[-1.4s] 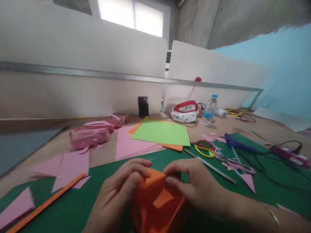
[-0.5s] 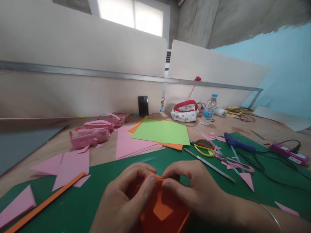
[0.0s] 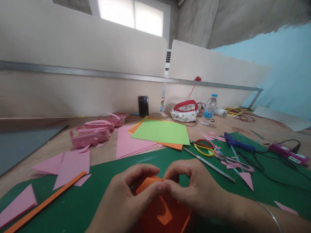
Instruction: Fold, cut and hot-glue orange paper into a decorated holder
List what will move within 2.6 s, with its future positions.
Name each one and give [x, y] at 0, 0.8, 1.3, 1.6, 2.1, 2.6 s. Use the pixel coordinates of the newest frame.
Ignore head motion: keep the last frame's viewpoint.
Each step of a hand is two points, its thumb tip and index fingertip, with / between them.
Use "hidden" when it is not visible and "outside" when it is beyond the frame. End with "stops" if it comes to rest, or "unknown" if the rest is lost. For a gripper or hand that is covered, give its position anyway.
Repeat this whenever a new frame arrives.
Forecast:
folded orange paper holder: [160, 208] [157, 210] [151, 181] [152, 184] [158, 179] [157, 175]
left hand: [164, 181]/[159, 176] [147, 158]/[150, 149] [149, 165]/[151, 171] [147, 168]/[150, 169] [157, 193]/[154, 201] [155, 191]/[156, 200]
right hand: [166, 184]/[164, 191] [167, 184]/[165, 191] [165, 168]/[168, 169] [164, 172]/[168, 171] [169, 175]/[171, 167] [168, 189]/[169, 196]

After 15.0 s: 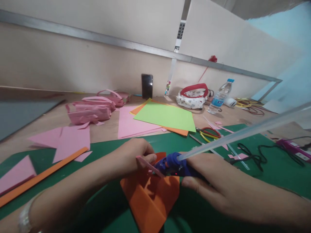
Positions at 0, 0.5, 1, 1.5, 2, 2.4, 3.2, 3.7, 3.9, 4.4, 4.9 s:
blue hot glue gun: [174, 166] [190, 153] [172, 153] [185, 149] [171, 154] [177, 150] [272, 97] [182, 162] [188, 160] [215, 141] [198, 152]
short pink paper strip: [150, 166] [168, 153] [153, 157] [163, 155] hidden hidden [170, 180] [168, 179] [179, 175] hidden hidden
right hand: [185, 179]/[183, 179] [194, 164]/[202, 169] [181, 165]/[183, 164] [189, 158]/[193, 160] [181, 165]/[182, 164] [187, 161]/[191, 163] [239, 121]/[240, 117] [174, 197]/[177, 145] [184, 173]/[185, 140] [218, 155]/[214, 152] [203, 166]/[210, 172]

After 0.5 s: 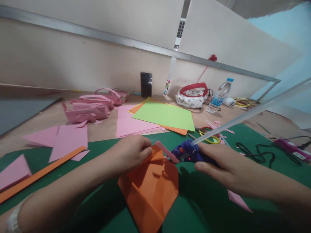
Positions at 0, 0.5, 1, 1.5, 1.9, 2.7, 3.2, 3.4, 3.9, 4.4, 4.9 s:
folded orange paper holder: [149, 191] [150, 190] [150, 189] [150, 190] [149, 189] [149, 188] [148, 191] [149, 192] [144, 194] [146, 195] [161, 191]
blue hot glue gun: [189, 153] [171, 153] [184, 148] [170, 153] [176, 150] [272, 96] [181, 162] [187, 159] [214, 140] [197, 151] [211, 142]
short pink paper strip: [167, 152] [152, 157] [162, 155] hidden hidden [168, 180] [167, 178] [178, 174] hidden hidden hidden
right hand: [193, 164]/[201, 169] [179, 164]/[182, 164] [188, 158]/[192, 159] [179, 164]/[181, 164] [185, 160]/[190, 162] [238, 121]/[239, 116] [173, 197]/[176, 145] [182, 172]/[184, 140] [217, 154]/[213, 152] [202, 166]/[209, 171] [217, 159]/[219, 159]

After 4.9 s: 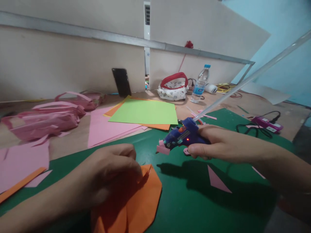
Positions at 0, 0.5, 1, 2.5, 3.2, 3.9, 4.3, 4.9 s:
folded orange paper holder: [131, 202] [130, 204] [131, 203] [135, 204] [129, 201] hidden hidden [122, 159]
blue hot glue gun: [185, 135] [175, 146] [172, 150] [193, 134] [200, 137] [227, 118] [230, 124] [230, 124]
left hand: [130, 175]/[138, 184] [121, 176]/[127, 191] [122, 177]/[126, 191] [144, 162]/[131, 175] [142, 162]/[131, 171] unknown
right hand: [191, 153]/[195, 152] [180, 165]/[192, 164] [177, 170]/[187, 164] [193, 151]/[195, 150] [198, 151]/[203, 152] [229, 121]/[225, 117] [181, 155]/[174, 148] [130, 185]/[134, 125]

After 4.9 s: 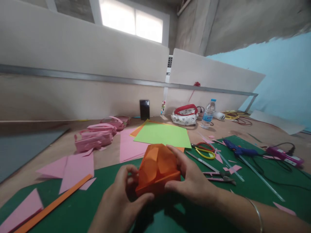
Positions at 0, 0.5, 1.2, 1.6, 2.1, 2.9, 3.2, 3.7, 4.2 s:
folded orange paper holder: [158, 170] [159, 196] [167, 216] [161, 204] [166, 179] [161, 190] [166, 193] [172, 169] [168, 180]
left hand: [149, 188]/[138, 176] [155, 179]/[157, 180] [164, 182]/[165, 202] [158, 178]/[159, 194] [156, 185]/[163, 179] unknown
right hand: [166, 190]/[165, 146] [163, 189]/[159, 167] [164, 185]/[167, 189] [166, 208]/[158, 171] [173, 180]/[167, 161] [171, 194]/[166, 167] [178, 176]/[171, 178] [178, 158]/[176, 159] [175, 171]/[167, 156]

